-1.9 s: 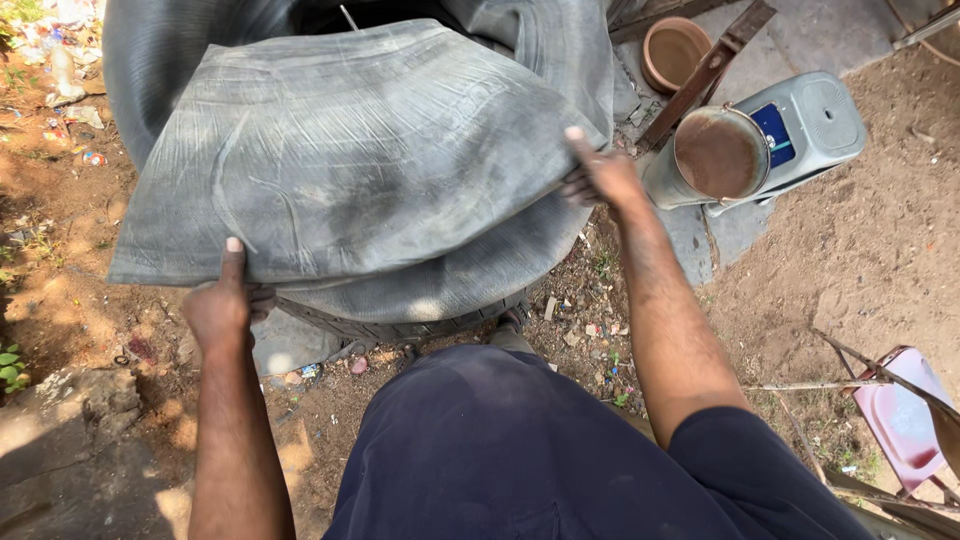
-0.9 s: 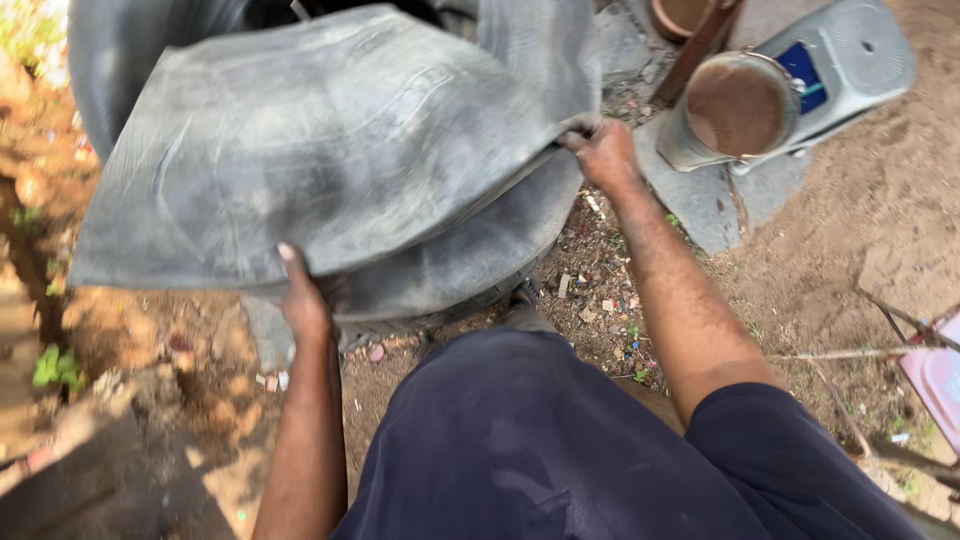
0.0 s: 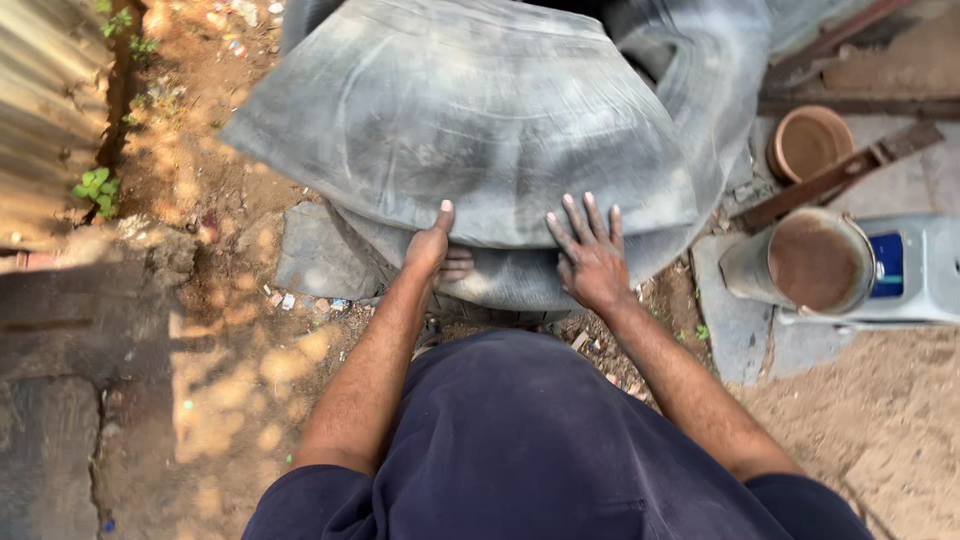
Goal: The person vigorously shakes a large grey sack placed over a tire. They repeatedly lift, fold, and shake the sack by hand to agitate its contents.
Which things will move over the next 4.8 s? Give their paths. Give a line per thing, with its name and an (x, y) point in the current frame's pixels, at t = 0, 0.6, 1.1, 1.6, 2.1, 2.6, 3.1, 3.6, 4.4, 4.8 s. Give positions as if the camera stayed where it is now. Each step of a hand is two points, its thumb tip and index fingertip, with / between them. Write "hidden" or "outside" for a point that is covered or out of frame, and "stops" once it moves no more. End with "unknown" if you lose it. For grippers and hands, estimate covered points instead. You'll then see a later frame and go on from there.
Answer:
folded grey rubber inner tube (sack): (473, 123) (465, 116) (471, 114) (472, 119) (479, 109) (534, 84) (524, 107) (542, 70) (457, 112) (488, 133)
left hand: (447, 201)/(451, 228) (335, 118)/(342, 139) (339, 159)/(343, 162) (300, 133)/(306, 157) (244, 27)/(264, 45) unknown
right hand: (566, 262)/(550, 218) (516, 213)/(524, 200) (537, 224)/(526, 217) (515, 247)/(533, 232) (594, 161)/(573, 170) (826, 71)/(743, 57) (426, 263)/(430, 238) (640, 25)/(641, 7) (654, 133)/(649, 138) (688, 134)/(680, 137)

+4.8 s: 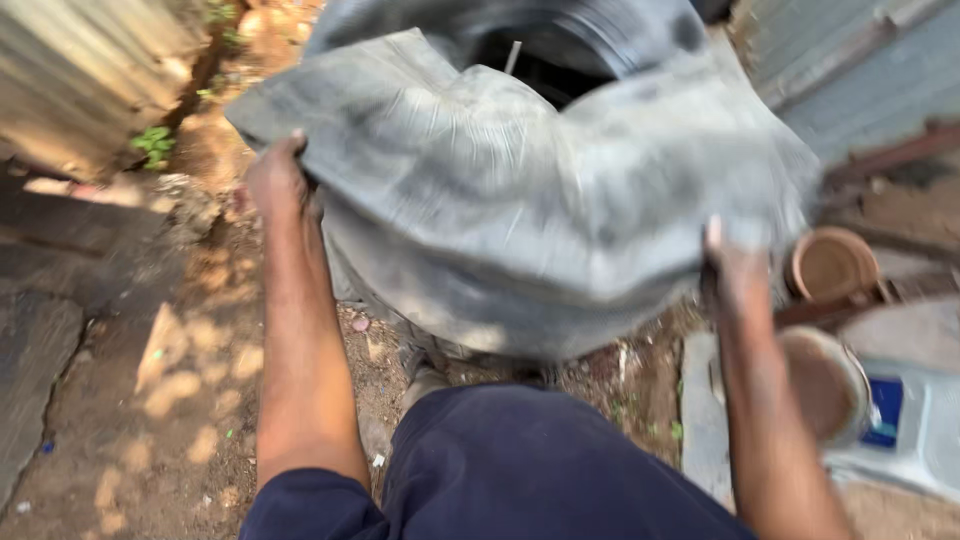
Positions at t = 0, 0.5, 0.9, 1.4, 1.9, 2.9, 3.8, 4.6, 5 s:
folded grey rubber inner tube (sack): (518, 187) (517, 228) (515, 214) (512, 260) (505, 258) (536, 228) (522, 245) (495, 219) (487, 222)
left hand: (299, 143)/(300, 145) (321, 237)/(319, 237) (300, 228)/(309, 238) (286, 233)/(284, 245) (349, 286)/(352, 295) (451, 294)/(446, 292) (359, 297)/(366, 319) (347, 271)/(363, 277) (325, 268)/(343, 267)
right hand: (709, 235)/(701, 235) (638, 323)/(633, 337) (605, 150)/(646, 104) (573, 207)/(588, 171) (642, 229)/(682, 200) (796, 244)/(772, 238) (623, 343)/(605, 351) (647, 304)/(618, 325) (578, 307)/(556, 316)

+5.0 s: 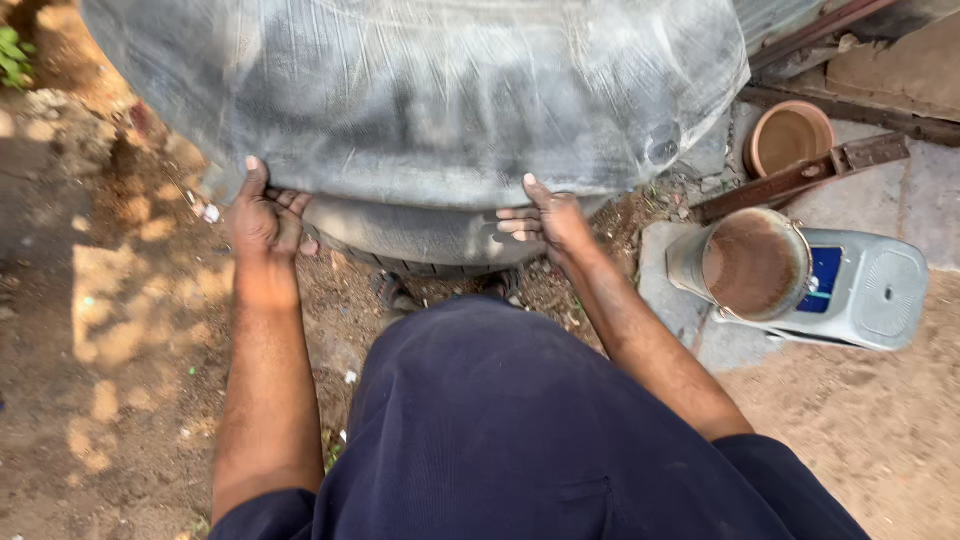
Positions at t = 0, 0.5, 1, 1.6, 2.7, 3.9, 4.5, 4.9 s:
folded grey rubber inner tube (sack): (427, 83) (425, 64) (427, 62) (462, 92) (442, 155) (379, 264) (655, 183) (401, 210)
left hand: (253, 155)/(275, 155) (249, 136)/(267, 129) (445, 178)/(450, 190) (414, 189)/(414, 202) (434, 255)/(425, 273) (350, 431)/(339, 390) outside/(331, 510) (237, 361)/(259, 346)
right hand: (536, 168)/(517, 186) (554, 152)/(546, 174) (558, 186)/(530, 198) (721, 130)/(705, 127) (450, 77)/(476, 54) (464, 4)/(517, 49) (695, 103)/(711, 118) (281, 21)/outside

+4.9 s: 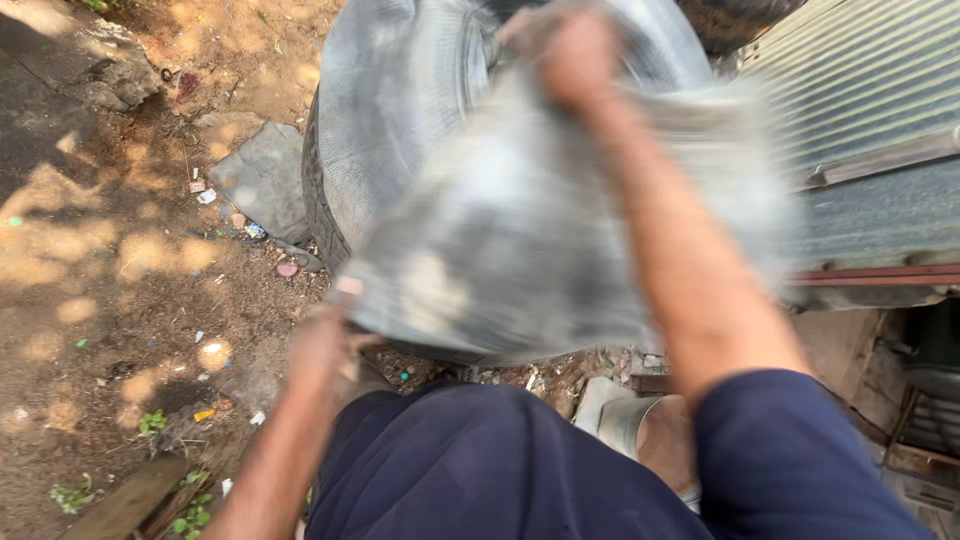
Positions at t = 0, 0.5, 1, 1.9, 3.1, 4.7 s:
folded grey rubber inner tube (sack): (555, 225) (535, 206) (522, 173) (518, 184) (564, 208) (840, 160)
left hand: (357, 290)/(368, 289) (335, 261)/(335, 272) (328, 230)/(335, 231) (348, 226)/(340, 242) (581, 144)/(560, 114) (810, 5)/(761, 10)
right hand: (534, 60)/(551, 37) (701, 207)/(736, 204) (708, 225)/(683, 236) (663, 256)/(656, 253) (548, 298)/(538, 299) (932, 253)/(927, 249)

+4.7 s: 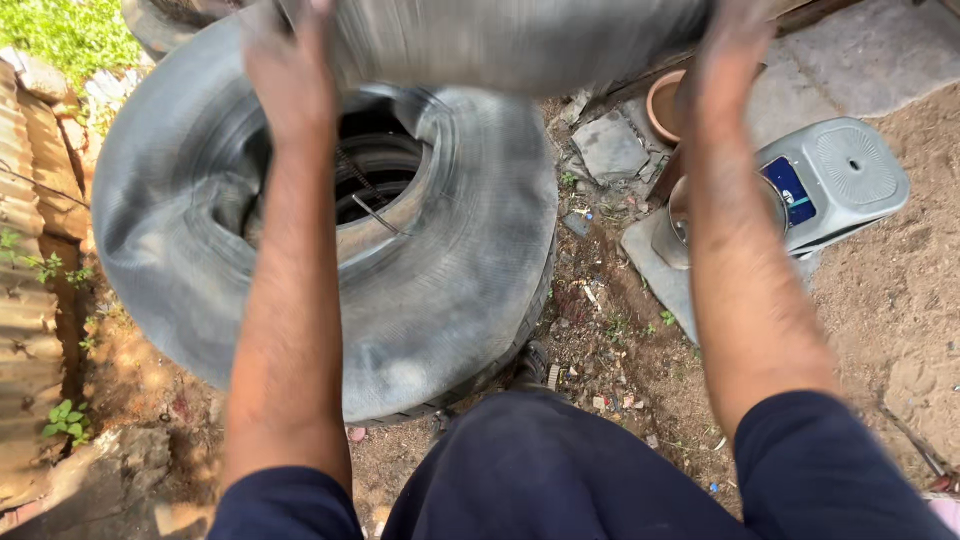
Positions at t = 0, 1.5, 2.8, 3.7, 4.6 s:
folded grey rubber inner tube (sack): (510, 37) (484, 202) (501, 249) (421, 269) (438, 256)
left hand: (318, 1)/(302, 37) (444, 266)/(421, 306) (446, 331)/(448, 368) (322, 352)/(331, 375) (425, 228)/(361, 206)
right hand: outside (540, 87)/(557, 91) (582, 149)/(555, 148) (467, 145)/(464, 164) (470, 181)/(506, 134)

